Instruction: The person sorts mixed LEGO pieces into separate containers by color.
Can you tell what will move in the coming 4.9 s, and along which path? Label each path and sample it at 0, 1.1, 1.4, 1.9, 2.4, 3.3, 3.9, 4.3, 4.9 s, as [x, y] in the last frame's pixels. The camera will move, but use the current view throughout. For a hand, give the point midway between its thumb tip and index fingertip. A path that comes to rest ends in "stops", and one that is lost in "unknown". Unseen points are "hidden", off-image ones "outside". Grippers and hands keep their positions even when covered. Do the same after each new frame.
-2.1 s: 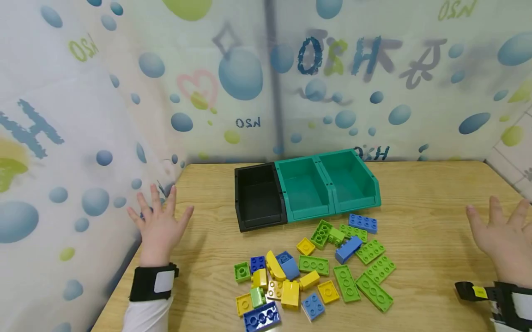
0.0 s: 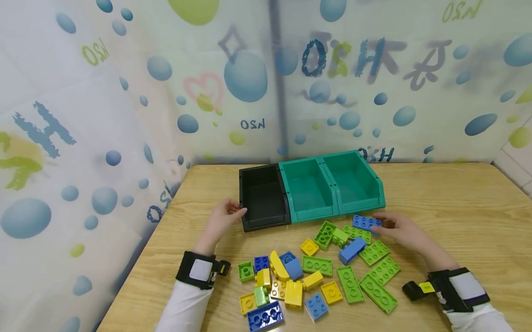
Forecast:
blue 2x4 LEGO brick: [367, 223] [373, 219] [377, 220] [380, 216] [379, 212] [350, 186] [347, 191] stops
right hand: [367, 223] [372, 215] [378, 209] [380, 208] [380, 210] [346, 185] [343, 190] [342, 193] [342, 188]

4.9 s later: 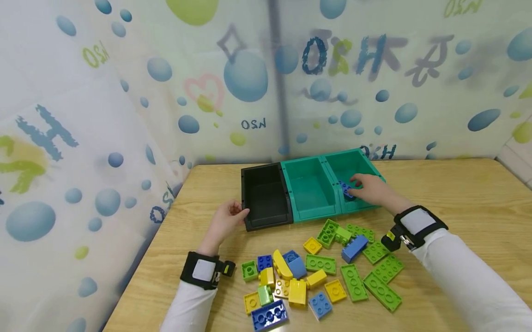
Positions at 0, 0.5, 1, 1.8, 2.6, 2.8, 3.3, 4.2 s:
blue 2x4 LEGO brick: [355, 248] [355, 248] [355, 248] [355, 248] [355, 249] [355, 249] [356, 248] [368, 194]
right hand: [344, 187] [356, 199] [365, 216] [356, 245] [351, 248] [351, 247] [352, 246] [367, 195]

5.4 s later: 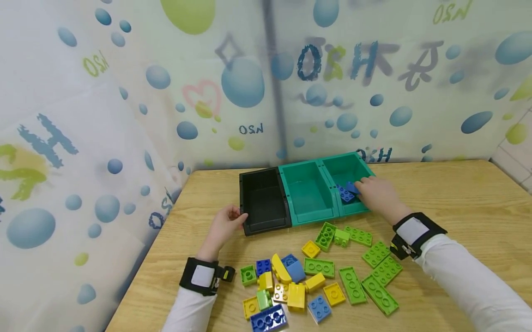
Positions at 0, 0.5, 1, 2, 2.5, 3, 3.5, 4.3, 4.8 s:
right hand: [354, 192] [353, 190] [352, 189] [347, 188] [364, 202] [378, 209] [368, 220] [355, 240] [355, 239]

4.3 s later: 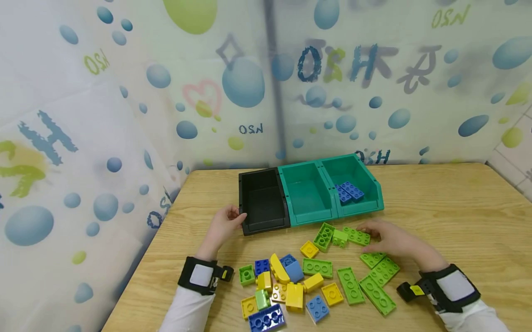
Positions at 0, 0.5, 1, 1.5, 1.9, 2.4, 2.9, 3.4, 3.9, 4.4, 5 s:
flat green LEGO plate: [357, 236] [356, 236] [356, 236] [360, 231] [364, 227] [347, 204] [317, 199] [304, 207] stops
right hand: [353, 241] [353, 240] [353, 239] [359, 232] [361, 225] [345, 202] [312, 198] [299, 207] [298, 209] [294, 210] [321, 201]

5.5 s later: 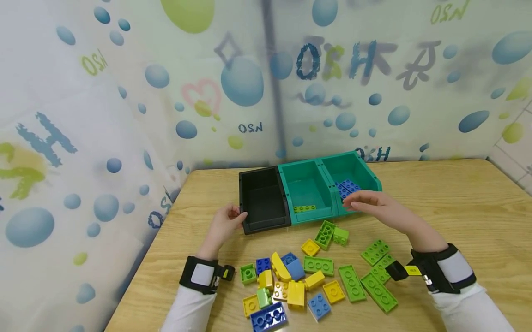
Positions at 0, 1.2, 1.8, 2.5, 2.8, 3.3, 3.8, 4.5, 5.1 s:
flat green LEGO plate: [376, 252] [376, 252] [373, 250] [371, 241] [369, 231] [368, 224] [345, 198] [313, 191] [308, 200]
right hand: [344, 204] [366, 242] [368, 255] [363, 241] [358, 228] [358, 219] [337, 197] [311, 195] [310, 200]

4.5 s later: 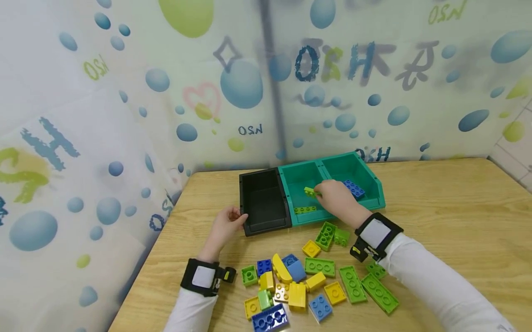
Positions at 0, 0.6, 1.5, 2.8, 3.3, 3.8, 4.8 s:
flat green LEGO plate: [313, 192] [308, 201] [305, 203] [309, 204] stops
right hand: [311, 196] [310, 201] [305, 210] [332, 203] [351, 209] [357, 227] [378, 271]

